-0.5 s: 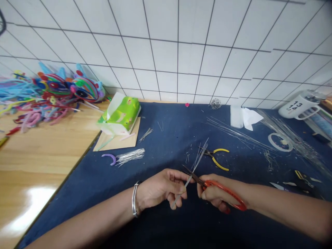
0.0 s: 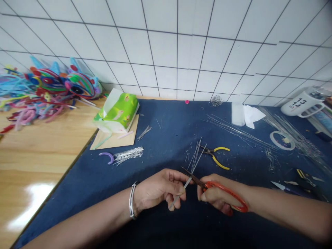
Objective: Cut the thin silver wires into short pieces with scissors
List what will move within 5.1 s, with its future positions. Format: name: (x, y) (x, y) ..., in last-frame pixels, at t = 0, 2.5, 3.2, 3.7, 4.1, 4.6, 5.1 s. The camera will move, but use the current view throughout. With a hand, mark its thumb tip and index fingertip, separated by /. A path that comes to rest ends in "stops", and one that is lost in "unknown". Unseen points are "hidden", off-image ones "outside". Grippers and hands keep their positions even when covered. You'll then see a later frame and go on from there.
red-handled scissors: (214, 190) (248, 184) (256, 183) stops
bundle of thin silver wires: (191, 176) (198, 155) (198, 156) (197, 158) (198, 159) (194, 161) (163, 149)
left hand: (184, 191)/(194, 182) (182, 156)/(182, 157) (199, 150)/(197, 150) (200, 157)/(198, 155) (198, 161)/(198, 155) (196, 163)/(196, 161) (169, 151)/(169, 152)
right hand: (205, 199)/(201, 198) (248, 190)/(238, 178) (209, 162)/(205, 156) (212, 165)/(207, 160) (216, 164)/(213, 160) (216, 167)/(212, 162) (211, 168)/(208, 166)

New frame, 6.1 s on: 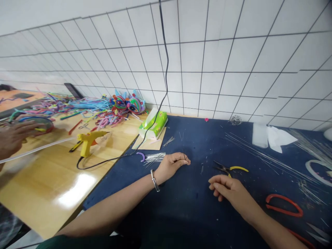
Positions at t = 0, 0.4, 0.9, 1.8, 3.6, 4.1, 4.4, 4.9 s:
red-handled scissors: (280, 214) (280, 214) (280, 214) (280, 214) (274, 217) (265, 217) (258, 217) (244, 218)
bundle of thin silver wires: (186, 160) (198, 167) (188, 162) (187, 155) (188, 163) (179, 162) (184, 167) (183, 170)
left hand: (187, 160)/(187, 164) (199, 179)/(201, 178) (187, 176)/(190, 175) (178, 164)/(183, 167) (182, 175)/(184, 174) (181, 168)/(182, 172) (185, 173)/(186, 175) (184, 175)/(184, 179)
right hand: (215, 184)/(210, 183) (205, 179)/(199, 169) (186, 168)/(189, 174) (185, 159)/(185, 161) (283, 234)/(272, 214) unknown

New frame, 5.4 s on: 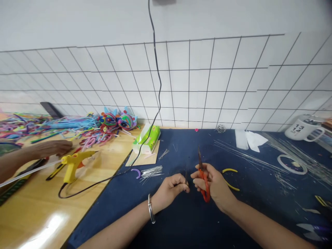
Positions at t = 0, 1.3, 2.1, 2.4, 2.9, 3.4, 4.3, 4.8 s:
red-handled scissors: (203, 178) (197, 170) (202, 185) (199, 183) (201, 184) (201, 185) (206, 197) (207, 195)
bundle of thin silver wires: (187, 180) (190, 185) (183, 177) (184, 181) (185, 182) (185, 184) (188, 194) (188, 196)
left hand: (188, 185)/(187, 189) (191, 185)/(192, 187) (183, 181)/(185, 181) (185, 184)/(189, 182) (186, 185)/(189, 183) (186, 186)/(190, 184) (190, 194)/(195, 193) (190, 195)/(195, 194)
right hand: (196, 180)/(199, 168) (193, 174)/(194, 166) (198, 193)/(198, 192) (195, 192)/(194, 191) (196, 193)/(196, 191) (196, 195)/(197, 194) (198, 193)/(201, 205) (197, 204)/(201, 206)

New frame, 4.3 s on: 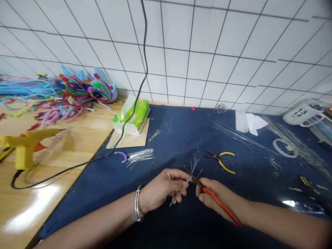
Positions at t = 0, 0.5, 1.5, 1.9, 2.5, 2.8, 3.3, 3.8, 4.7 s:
red-handled scissors: (212, 196) (214, 194) (233, 183) (254, 184) (260, 183) stops
bundle of thin silver wires: (186, 184) (185, 186) (172, 177) (169, 162) (173, 180) (147, 149) (145, 150) (145, 152) (140, 161)
left hand: (188, 185)/(193, 182) (188, 186)/(193, 183) (178, 172)/(181, 168) (170, 165)/(173, 164) (181, 174)/(183, 175) (148, 152)/(153, 149) (143, 151)/(146, 151) (145, 165)/(146, 148) (172, 162)/(175, 160)
right hand: (198, 183)/(200, 196) (197, 198)/(200, 198) (229, 183)/(224, 167) (255, 185)/(252, 173) (196, 178)/(193, 177) (198, 171)/(189, 166) (199, 170)/(191, 168) (199, 168)/(192, 166) (200, 167)/(194, 165)

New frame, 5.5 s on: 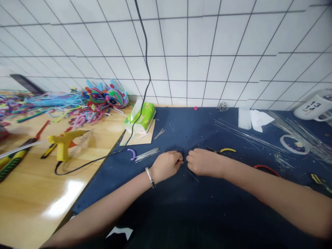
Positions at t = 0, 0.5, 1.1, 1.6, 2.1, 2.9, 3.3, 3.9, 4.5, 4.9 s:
short cut silver wire pieces: (188, 169) (187, 168) (193, 164) (192, 161) (185, 160) (180, 156) (181, 158) (181, 158) (177, 148) (161, 129)
left hand: (181, 162)/(182, 162) (182, 163)/(182, 163) (189, 168)/(187, 167) (183, 160)/(184, 162) (177, 152)/(177, 156) (175, 158)/(180, 158) (180, 157)/(182, 159) (181, 156)/(183, 158) (177, 148)/(180, 149) (160, 130)/(161, 131)
right hand: (193, 165)/(196, 167) (192, 163)/(194, 164) (207, 156)/(205, 158) (203, 169)/(201, 171) (195, 174)/(196, 175) (185, 157)/(183, 160) (184, 159)/(184, 162) (183, 159)/(184, 164) (187, 159)/(183, 161) (187, 163)/(184, 166)

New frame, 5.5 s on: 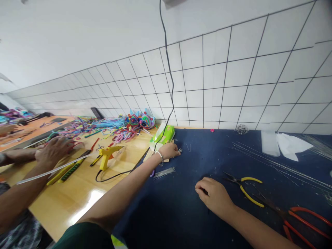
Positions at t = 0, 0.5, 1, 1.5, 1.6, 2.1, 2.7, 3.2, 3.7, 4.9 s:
short cut silver wire pieces: (179, 151) (180, 150) (175, 147) (173, 152) (173, 153) (195, 156) (198, 165) (201, 167) (199, 165) (195, 161)
small bunch of short silver wires: (179, 151) (180, 151) (175, 147) (173, 152) (173, 153) (195, 156) (198, 164) (198, 164) (199, 164) (196, 162)
left hand: (179, 154)/(177, 153) (180, 152)/(180, 149) (176, 150)/(175, 150) (174, 155)/(173, 157) (173, 153)/(172, 157) (195, 158)/(196, 161) (197, 165)/(201, 168) (197, 165)/(200, 168) (196, 165)/(199, 167) (195, 164)/(197, 168)
right hand: (201, 189)/(198, 193) (200, 189)/(198, 192) (200, 189)/(197, 192) (199, 189)/(197, 192) (199, 189)/(196, 191) (199, 189)/(196, 191) (205, 175)/(200, 175) (210, 171)/(208, 170) (207, 168)/(205, 169) (201, 164)/(195, 159)

